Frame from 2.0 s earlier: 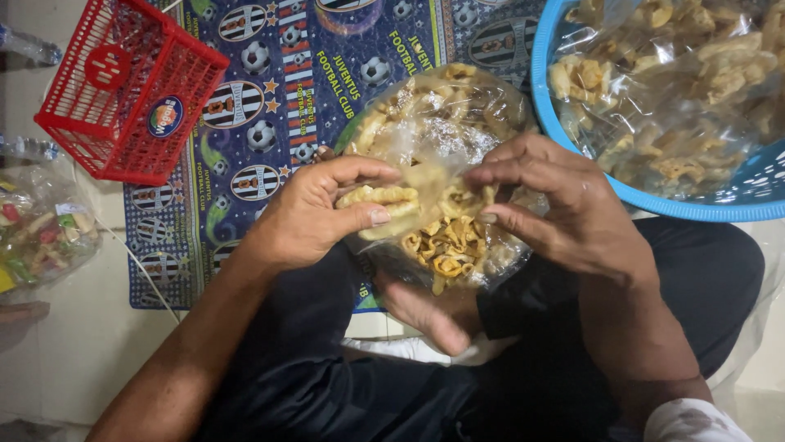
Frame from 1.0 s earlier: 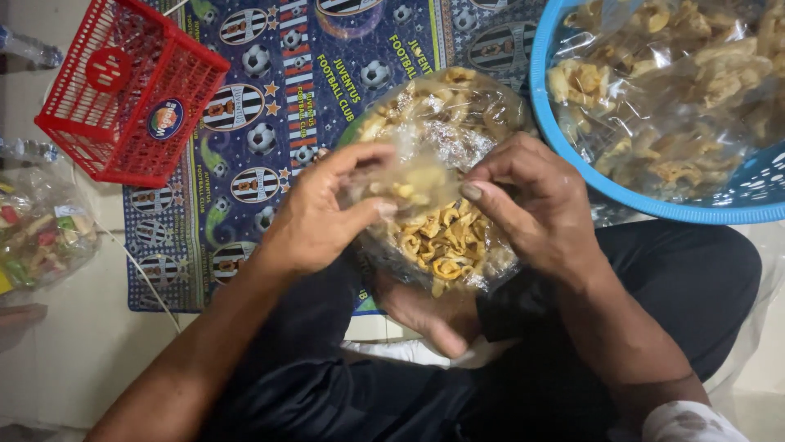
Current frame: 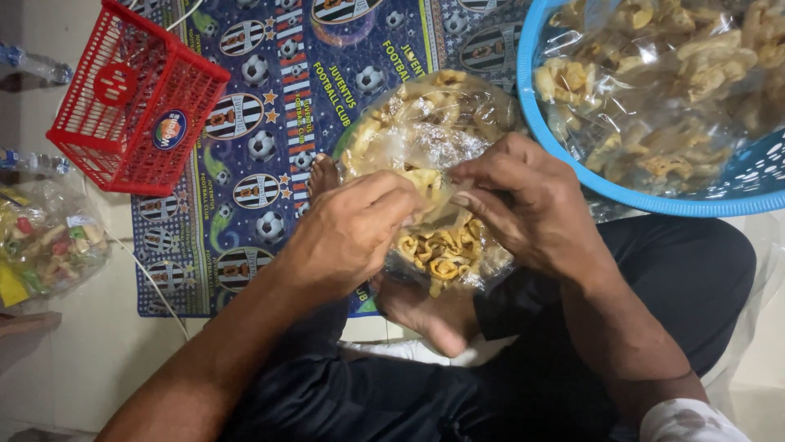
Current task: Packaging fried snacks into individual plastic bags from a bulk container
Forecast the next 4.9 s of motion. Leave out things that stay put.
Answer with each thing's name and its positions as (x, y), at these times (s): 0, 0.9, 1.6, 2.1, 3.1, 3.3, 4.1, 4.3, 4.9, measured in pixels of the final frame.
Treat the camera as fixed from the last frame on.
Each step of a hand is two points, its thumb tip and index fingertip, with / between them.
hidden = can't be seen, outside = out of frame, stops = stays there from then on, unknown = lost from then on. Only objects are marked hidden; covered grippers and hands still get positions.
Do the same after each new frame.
small clear bag of fried snacks: (424, 194) (418, 203) (419, 197) (423, 204) (421, 210) (421, 215) (410, 215) (407, 209) (418, 187)
chunky fried snack piece: hidden (422, 193) (481, 187) (432, 196) hidden hidden hidden hidden hidden
left hand: (393, 216)/(417, 210) (391, 197)/(401, 199) (385, 210)/(394, 211) (401, 222)/(402, 218) (398, 213)/(423, 209) (403, 213)/(421, 213) (401, 196)/(409, 193) (395, 197)/(410, 193) (385, 184)/(379, 131)
right hand: (456, 198)/(453, 177) (439, 213)/(443, 207) (474, 217)/(484, 161) (447, 227)/(446, 211) (441, 223)/(436, 209) (433, 222)/(446, 208) (429, 214)/(423, 209) (424, 231)/(410, 215) (439, 192)/(436, 189)

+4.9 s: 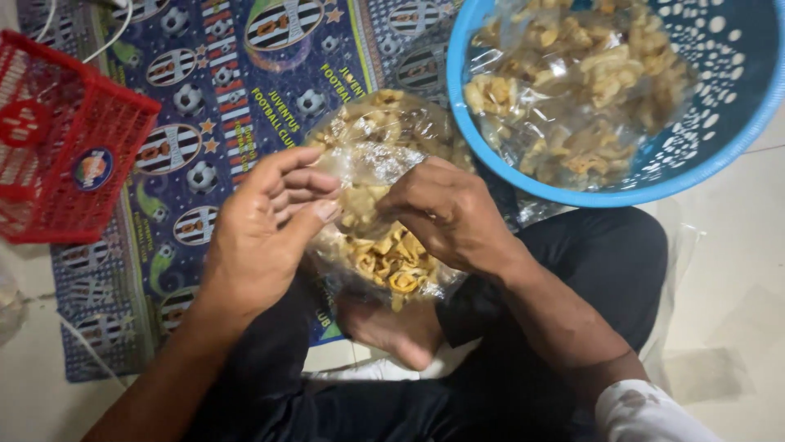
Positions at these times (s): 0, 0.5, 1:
small clear bag of fried snacks: (362, 206) (462, 139) hidden
left hand: (329, 206)/(317, 154) (302, 219)/(292, 166) (258, 232)/(253, 184)
right hand: (383, 209)/(380, 206) (512, 112)/(515, 103) outside

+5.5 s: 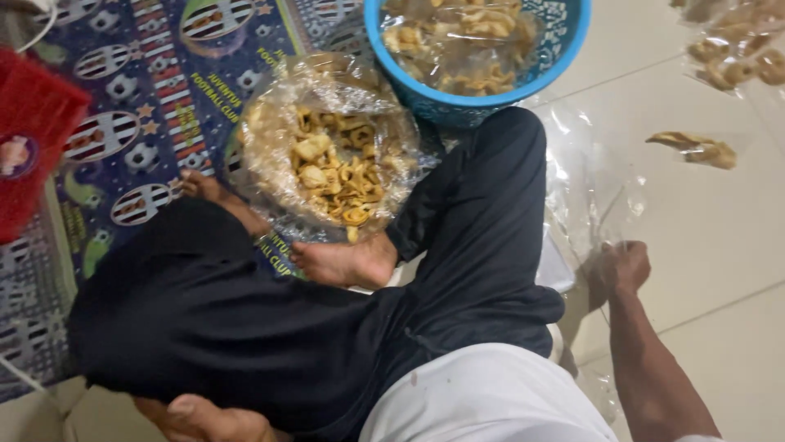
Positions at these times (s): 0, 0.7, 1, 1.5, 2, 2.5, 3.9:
small clear plastic bag: (604, 233) (602, 223) (606, 232) (658, 222) (568, 203) (445, 235) (429, 258)
left hand: (175, 403)/(146, 373) (185, 401)/(147, 365) (182, 401)/(142, 375) (187, 400)/(150, 373) (300, 379)/(250, 358) (411, 273)/(389, 226) (401, 270)/(393, 253)
right hand: (606, 244)/(612, 250) (616, 235)/(617, 232) (633, 242)/(632, 223) (705, 209)/(715, 216) (606, 188)/(614, 179) (499, 209)/(505, 197) (471, 221)/(484, 183)

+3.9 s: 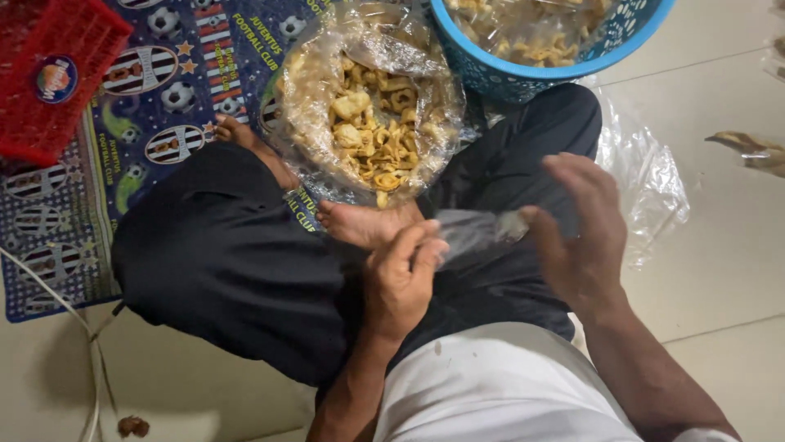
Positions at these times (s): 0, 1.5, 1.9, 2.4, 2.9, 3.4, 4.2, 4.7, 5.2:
small clear plastic bag: (476, 233) (452, 235) (468, 261) (479, 222) (459, 235) (465, 236) (475, 262) (458, 275) (461, 239)
left hand: (443, 242)/(437, 224) (408, 217)/(403, 201) (403, 246)/(432, 213) (435, 250)/(435, 233) (452, 246)/(434, 212) (439, 242)/(437, 217) (459, 250)/(473, 242) (447, 261)/(453, 266) (440, 245)/(433, 249)
right hand: (528, 200)/(552, 160) (496, 235)/(496, 224) (512, 211)/(515, 223) (534, 191)/(524, 187) (481, 217)/(477, 210) (480, 219)/(481, 205) (476, 251)/(475, 249) (465, 269)/(469, 263) (478, 241)/(486, 205)

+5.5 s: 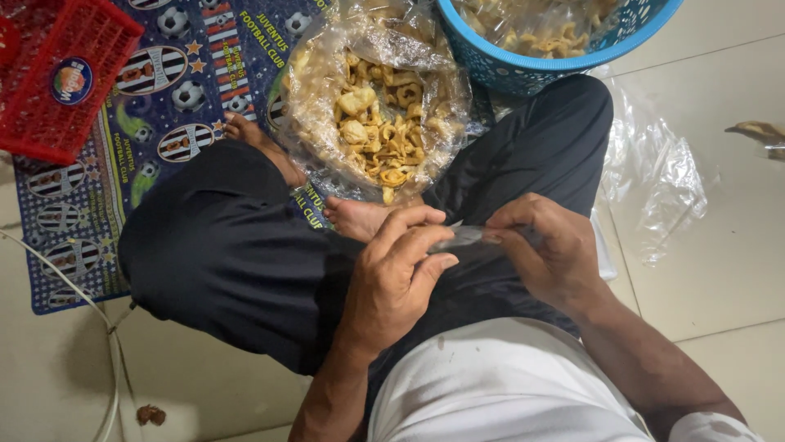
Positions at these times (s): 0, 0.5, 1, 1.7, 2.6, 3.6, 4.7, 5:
small clear plastic bag: (466, 242) (465, 252) (446, 242) (459, 238) (437, 172) (356, 129) (362, 104) (364, 92)
left hand: (454, 251)/(450, 236) (443, 244)/(453, 248) (444, 249)/(452, 258) (440, 248)/(441, 250) (410, 170)/(418, 160) (341, 121)/(344, 128) (340, 90)/(354, 95) (341, 86)/(355, 89)
right hand: (490, 228)/(492, 224) (481, 248)/(484, 216) (478, 239)/(451, 238) (467, 231)/(468, 228) (442, 170)/(443, 172) (409, 122)/(414, 114) (401, 51)/(391, 27) (404, 46)/(404, 21)

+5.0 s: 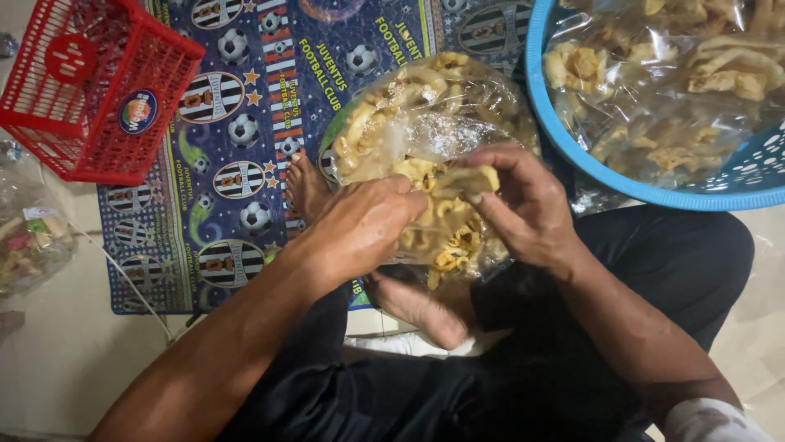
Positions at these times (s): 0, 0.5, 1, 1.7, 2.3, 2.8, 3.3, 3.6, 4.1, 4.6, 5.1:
small clear plastic bag: (415, 233) (428, 230) (443, 219) (441, 224) (441, 225) (447, 221) (428, 244) (422, 245) (410, 257) (396, 248) (394, 245)
long fried snack piece: (466, 182) (461, 200) (469, 198) (445, 211) (442, 215) (450, 215) (425, 246) (418, 245) (410, 257) hidden hidden
left hand: (390, 224)/(405, 228) (403, 200)/(420, 216) (426, 209)/(430, 206) (444, 193)/(437, 195) (450, 186)/(448, 190) (460, 187)/(458, 194) (450, 207)/(446, 209) (412, 244)/(432, 225) (401, 257)/(394, 258) (380, 237)/(378, 248) (376, 235)/(380, 243)
right hand: (471, 195)/(476, 161) (460, 210)/(453, 192) (471, 205)/(461, 187) (460, 201)/(465, 190) (463, 207)/(469, 202) (451, 241)/(457, 223) (443, 253)/(442, 248) (439, 250)/(444, 250) (432, 257)/(432, 260) (436, 186)/(439, 172) (413, 193)/(412, 170)

